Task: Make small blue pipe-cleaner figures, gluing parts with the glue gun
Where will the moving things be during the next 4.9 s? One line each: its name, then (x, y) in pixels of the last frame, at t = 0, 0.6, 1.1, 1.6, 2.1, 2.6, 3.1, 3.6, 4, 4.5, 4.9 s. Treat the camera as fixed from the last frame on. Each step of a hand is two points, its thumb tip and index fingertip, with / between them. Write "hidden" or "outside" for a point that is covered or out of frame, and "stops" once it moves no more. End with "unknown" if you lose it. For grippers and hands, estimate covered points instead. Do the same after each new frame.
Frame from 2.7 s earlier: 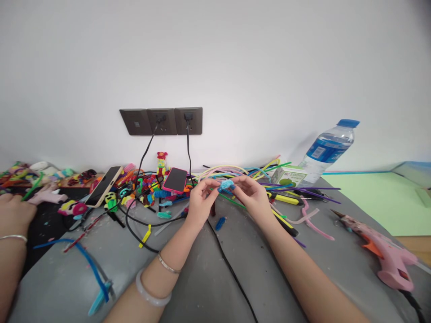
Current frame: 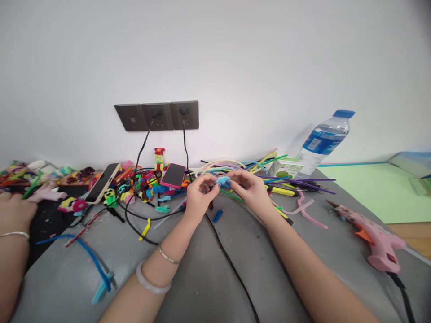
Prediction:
small light-blue pipe-cleaner figure: (223, 181) (217, 177) (221, 181) (219, 183) (218, 181) (220, 179) (220, 183) (231, 200) (226, 202) stops
left hand: (217, 186)/(217, 182) (215, 182)/(210, 178) (218, 183)/(215, 178) (219, 184)/(218, 180) (218, 181)/(219, 176) (220, 182)/(220, 177) (217, 179)/(216, 181) (224, 196)/(228, 196) (225, 195)/(229, 199) (225, 195)/(227, 204) (226, 195)/(229, 205)
right hand: (228, 182)/(227, 179) (232, 175)/(227, 172) (227, 180)/(225, 176) (223, 183)/(220, 180) (221, 183)/(223, 181) (223, 182)/(221, 180) (227, 179)/(224, 178) (232, 183)/(225, 185) (230, 189)/(222, 192) (229, 190)/(220, 190) (234, 184)/(227, 171)

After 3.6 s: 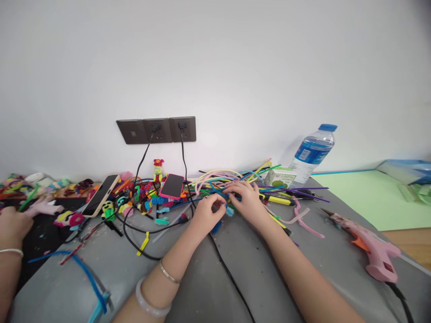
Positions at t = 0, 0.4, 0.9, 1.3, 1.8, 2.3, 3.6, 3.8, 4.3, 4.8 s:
left hand: (223, 206)/(227, 206) (223, 205)/(228, 210) (224, 205)/(227, 215) (225, 205)/(228, 215) (224, 205)/(229, 209) (219, 204)/(219, 192) (217, 200)/(214, 191) (216, 199)/(213, 191) (217, 200)/(213, 191) (213, 201)/(211, 191)
right hand: (230, 193)/(224, 195) (229, 199)/(221, 202) (227, 200)/(219, 200) (232, 193)/(226, 180) (229, 198)/(217, 191) (227, 197)/(219, 186) stops

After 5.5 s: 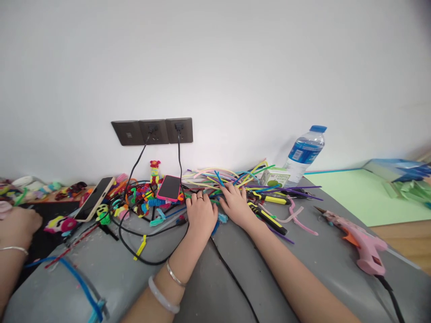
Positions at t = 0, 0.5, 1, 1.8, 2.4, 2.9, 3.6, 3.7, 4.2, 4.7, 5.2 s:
small light-blue pipe-cleaner figure: (222, 218) (222, 218) (222, 218) (222, 218) (222, 218) (221, 217) (215, 200) (213, 199) (215, 198) stops
light-blue pipe cleaner: hidden hidden hidden (229, 188) (223, 176) (255, 177) (253, 174) (245, 175) (230, 178) (237, 176) (237, 175)
left hand: (213, 204)/(207, 197) (211, 202)/(208, 194) (206, 192)/(209, 184) (215, 197)/(217, 194) (213, 192)/(214, 190) (225, 216)/(225, 205) (219, 204)/(220, 196) (217, 203)/(217, 195) (222, 203)/(218, 192) (219, 199)/(216, 192) (223, 199)/(221, 195)
right hand: (222, 197)/(217, 188) (222, 197)/(217, 186) (221, 196)/(217, 185) (225, 183)/(222, 185) (233, 180)/(229, 169) (246, 172)/(243, 176) (236, 177)/(233, 177) (231, 180)/(229, 181) (223, 188)/(219, 186) (227, 185)/(224, 183) (227, 184)/(223, 184)

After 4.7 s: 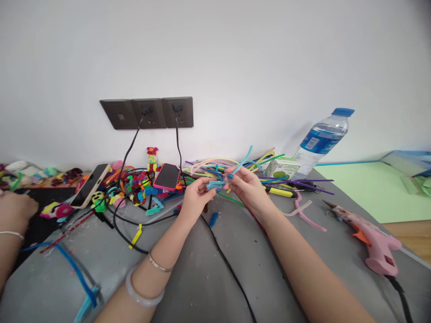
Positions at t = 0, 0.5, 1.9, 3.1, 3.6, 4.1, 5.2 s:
light-blue pipe cleaner: (240, 165) (241, 165) (246, 182) (245, 183) (243, 185) (242, 183) (250, 175)
left hand: (220, 189)/(217, 182) (224, 190)/(222, 185) (215, 182)/(214, 180) (214, 182)/(212, 177) (216, 183)/(213, 180) (216, 183)/(214, 182) (223, 192)/(223, 184)
right hand: (229, 175)/(226, 172) (229, 174)/(224, 174) (224, 191)/(223, 190) (220, 191)/(222, 191) (220, 192)/(221, 195) (219, 192)/(219, 195) (232, 177)/(231, 179)

